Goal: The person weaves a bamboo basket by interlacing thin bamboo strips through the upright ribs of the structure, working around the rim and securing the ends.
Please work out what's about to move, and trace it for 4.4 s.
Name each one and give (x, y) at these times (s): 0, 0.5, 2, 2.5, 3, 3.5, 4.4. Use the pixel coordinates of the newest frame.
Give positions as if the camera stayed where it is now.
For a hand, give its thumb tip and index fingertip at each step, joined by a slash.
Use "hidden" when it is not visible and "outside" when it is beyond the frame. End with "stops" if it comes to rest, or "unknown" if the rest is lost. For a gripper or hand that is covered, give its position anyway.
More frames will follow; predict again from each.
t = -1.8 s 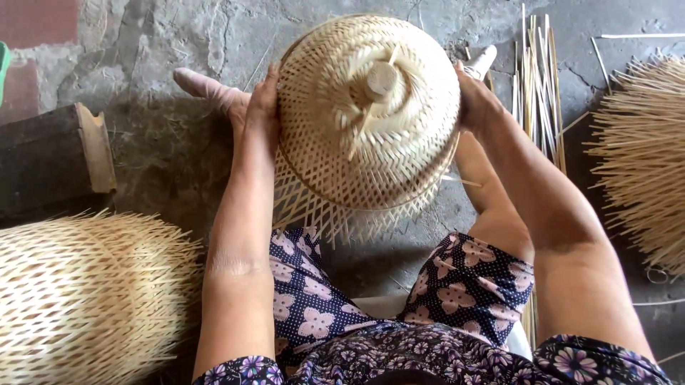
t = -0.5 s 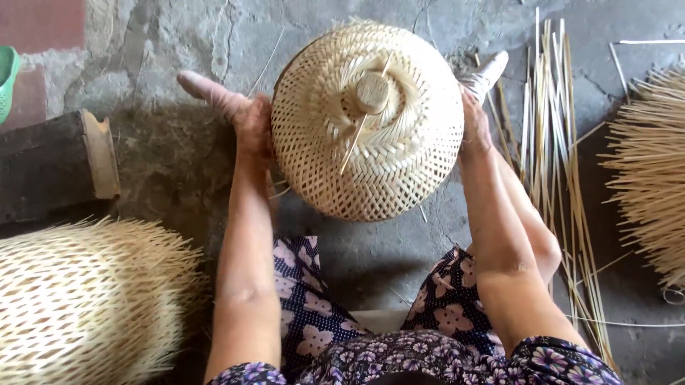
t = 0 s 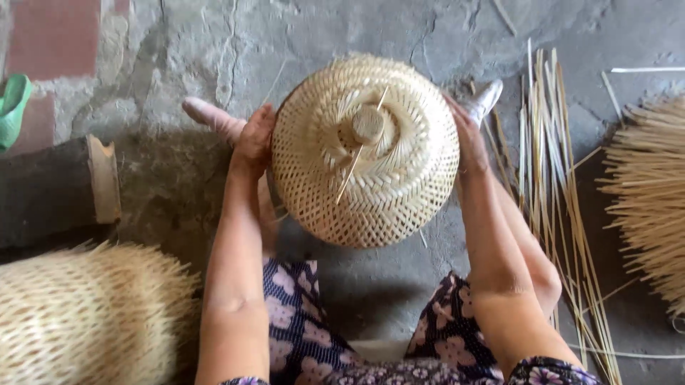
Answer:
woven bamboo basket: (365, 151) (359, 164) (355, 160) (350, 160) (353, 162) (364, 142) (361, 147)
left hand: (267, 105)/(274, 99) (274, 102)/(281, 97) (304, 74)/(310, 85) (311, 73)/(307, 72) (313, 69)/(319, 81) (262, 116)/(269, 120) (290, 216)/(295, 203)
right hand: (449, 104)/(442, 89) (441, 96)/(456, 89) (441, 67)/(480, 84) (422, 95)/(446, 86) (422, 98)/(413, 89) (430, 90)/(415, 93) (431, 90)/(419, 90)

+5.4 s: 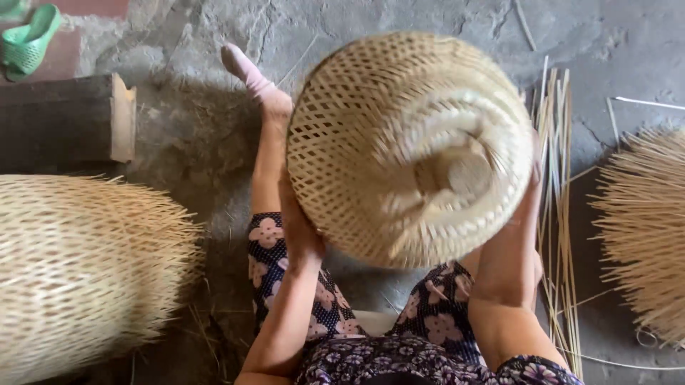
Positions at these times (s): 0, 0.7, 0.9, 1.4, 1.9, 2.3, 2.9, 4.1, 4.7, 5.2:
woven bamboo basket: (410, 150) (385, 256) (378, 257) (374, 262) (354, 258) (346, 262) (360, 245) (388, 251) (373, 253) (372, 251)
long thin bamboo strip: hidden hidden hidden hidden hidden (536, 254) (560, 227) (329, 211) (354, 239) (361, 243)
left hand: (298, 187)/(297, 168) (289, 243)/(281, 209) (292, 240)/(284, 210) (301, 233)/(293, 208) (280, 213)/(270, 194) (270, 222)/(257, 206) (249, 246)/(228, 232) (403, 272)/(386, 263) (404, 268)/(395, 262) (390, 261)/(391, 259)
right hand: (511, 120)/(487, 107) (452, 231)/(439, 219) (448, 241)/(438, 229) (446, 263)/(451, 245) (532, 252)/(541, 249) (520, 254)/(528, 260) (556, 243)/(552, 243) (387, 236)/(394, 213) (385, 236)/(386, 213) (382, 244)/(384, 222)

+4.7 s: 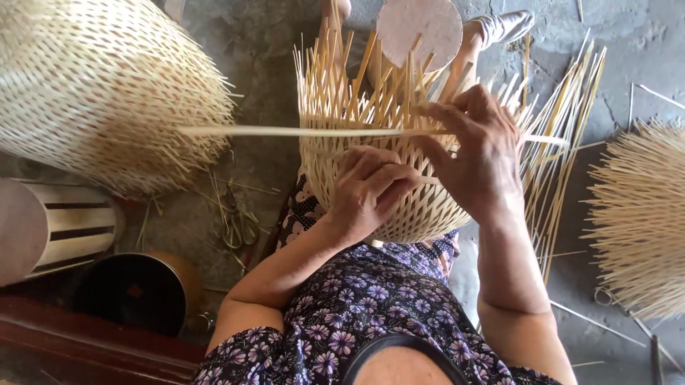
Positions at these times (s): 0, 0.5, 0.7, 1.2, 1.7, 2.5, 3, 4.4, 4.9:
woven bamboo basket: (391, 155) (390, 153) (390, 154) (407, 155) (408, 158) (407, 156) (408, 161) (418, 163) (410, 162)
long thin bamboo strip: (375, 133) (379, 141) (372, 143) (423, 157) (500, 158) (492, 148) (497, 151) (514, 165) (576, 192)
left hand: (417, 182)/(410, 172) (407, 168)/(411, 166) (379, 130)/(378, 104) (408, 137)/(404, 130) (420, 164)/(393, 103) (394, 112)/(386, 114) (401, 110)/(390, 105) (416, 164)/(422, 135) (413, 158)/(426, 141)
right hand: (411, 139)/(424, 112) (404, 148)/(415, 123) (401, 146)/(410, 123) (480, 132)/(501, 96) (481, 157)/(491, 153) (458, 141)/(462, 140) (456, 144)/(460, 141) (471, 154)/(485, 159) (475, 165)/(494, 140)

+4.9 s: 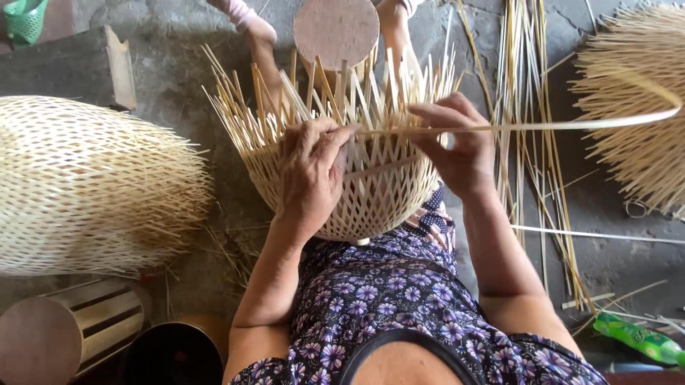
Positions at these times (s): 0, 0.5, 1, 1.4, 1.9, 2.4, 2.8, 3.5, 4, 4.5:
long thin bamboo strip: (514, 127) (510, 134) (509, 167) (405, 125) (465, 112) (464, 107) (477, 115) (482, 89) (527, 149) (527, 136)
left hand: (350, 149)/(351, 130) (359, 147)/(351, 133) (360, 145)/(347, 140) (352, 139)/(348, 130) (362, 149)/(344, 123) (356, 147)/(345, 119) (360, 137)/(365, 111) (376, 138)/(372, 130) stops
right hand: (409, 135)/(415, 105) (374, 122)/(385, 117) (357, 131)/(361, 120) (363, 136)/(362, 131) (400, 121)/(417, 120) (394, 127)/(414, 134) (408, 123)/(427, 123) (390, 121)/(392, 111) stops

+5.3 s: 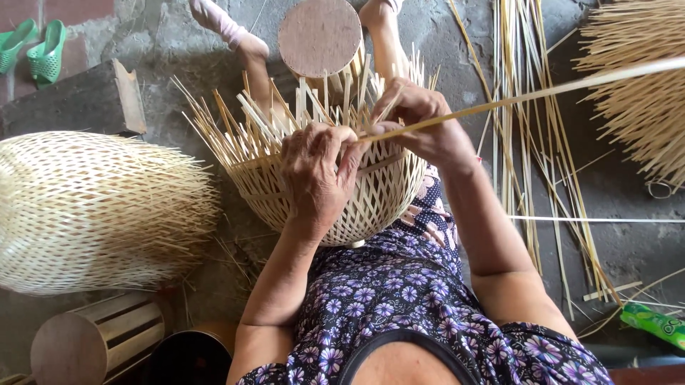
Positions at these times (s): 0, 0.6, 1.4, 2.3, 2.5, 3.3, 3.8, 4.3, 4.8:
long thin bamboo strip: (508, 102) (484, 97) (454, 93) (415, 100) (416, 101) (427, 102) (429, 97) (429, 91) (435, 96)
left hand: (366, 144)/(349, 144) (355, 139)/(349, 134) (350, 128)/(335, 118) (291, 176)/(281, 186) (297, 176)/(288, 185) (293, 169)/(287, 174) (294, 136)/(278, 118) (302, 124)/(285, 112) (310, 129)/(289, 111)
right hand: (373, 132)/(371, 129) (397, 115)/(409, 118) (391, 129)/(397, 129) (398, 121)/(405, 121) (401, 121)/(408, 118) (403, 125)/(412, 126) (398, 126)/(405, 127) (398, 120)/(406, 120) (396, 126)/(404, 129)

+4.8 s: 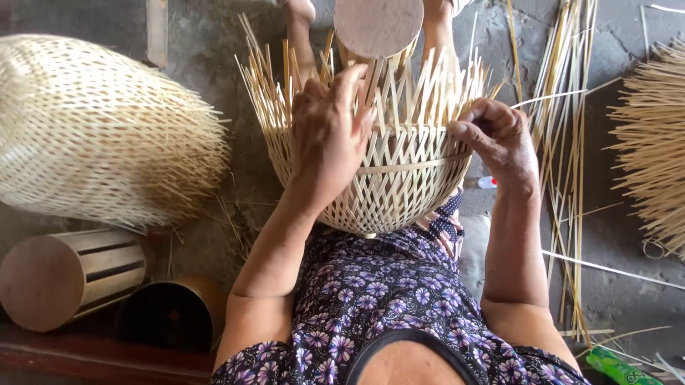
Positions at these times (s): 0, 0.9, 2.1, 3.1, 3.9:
long thin bamboo strip: (508, 108) (523, 114) (528, 116) (524, 118) (519, 107)
left hand: (374, 104)/(363, 77) (394, 109)/(387, 73) (418, 108)/(419, 93) (412, 113)/(419, 83) (426, 121)/(420, 77)
right hand: (457, 126)/(462, 132) (459, 132)/(461, 133) (456, 133)/(456, 136) (446, 135)/(449, 136) (448, 130)/(450, 131)

